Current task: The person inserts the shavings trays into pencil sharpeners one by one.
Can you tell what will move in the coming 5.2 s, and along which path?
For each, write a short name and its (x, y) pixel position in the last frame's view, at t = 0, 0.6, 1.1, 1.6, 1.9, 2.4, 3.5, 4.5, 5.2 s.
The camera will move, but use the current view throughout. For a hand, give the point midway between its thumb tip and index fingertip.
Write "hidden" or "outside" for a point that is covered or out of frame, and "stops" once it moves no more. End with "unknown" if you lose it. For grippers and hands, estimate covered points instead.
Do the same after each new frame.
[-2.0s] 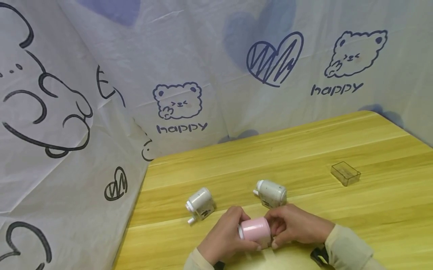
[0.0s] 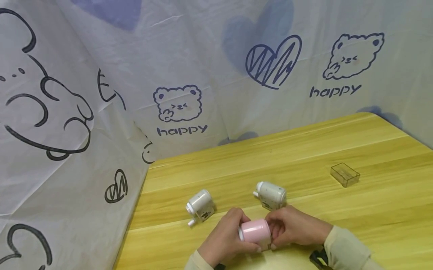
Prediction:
pink pencil sharpener: (255, 232) (255, 233) (248, 222) (244, 220) stops
white pencil sharpener: (200, 205) (200, 205) (200, 205) (200, 205) (202, 199) (200, 192) (265, 246) stops
clear plastic shavings tray: (345, 175) (345, 175) (345, 175) (345, 175) (345, 175) hidden (348, 175) (316, 197) (285, 242)
left hand: (252, 233) (252, 232) (246, 218) (231, 194) (202, 188) (201, 189) (259, 242) (255, 251) (256, 250)
right hand: (264, 234) (264, 234) (266, 223) (285, 206) (292, 184) (308, 171) (349, 177) (316, 195) (290, 236)

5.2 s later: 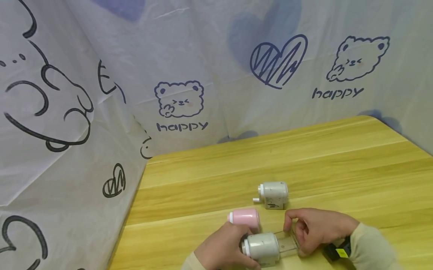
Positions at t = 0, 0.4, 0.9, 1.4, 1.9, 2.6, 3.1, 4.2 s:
clear plastic shavings tray: (286, 243) (285, 246) (284, 249) (283, 251) (282, 252) stops
right hand: (290, 237) (286, 239) (284, 244) (279, 243) stops

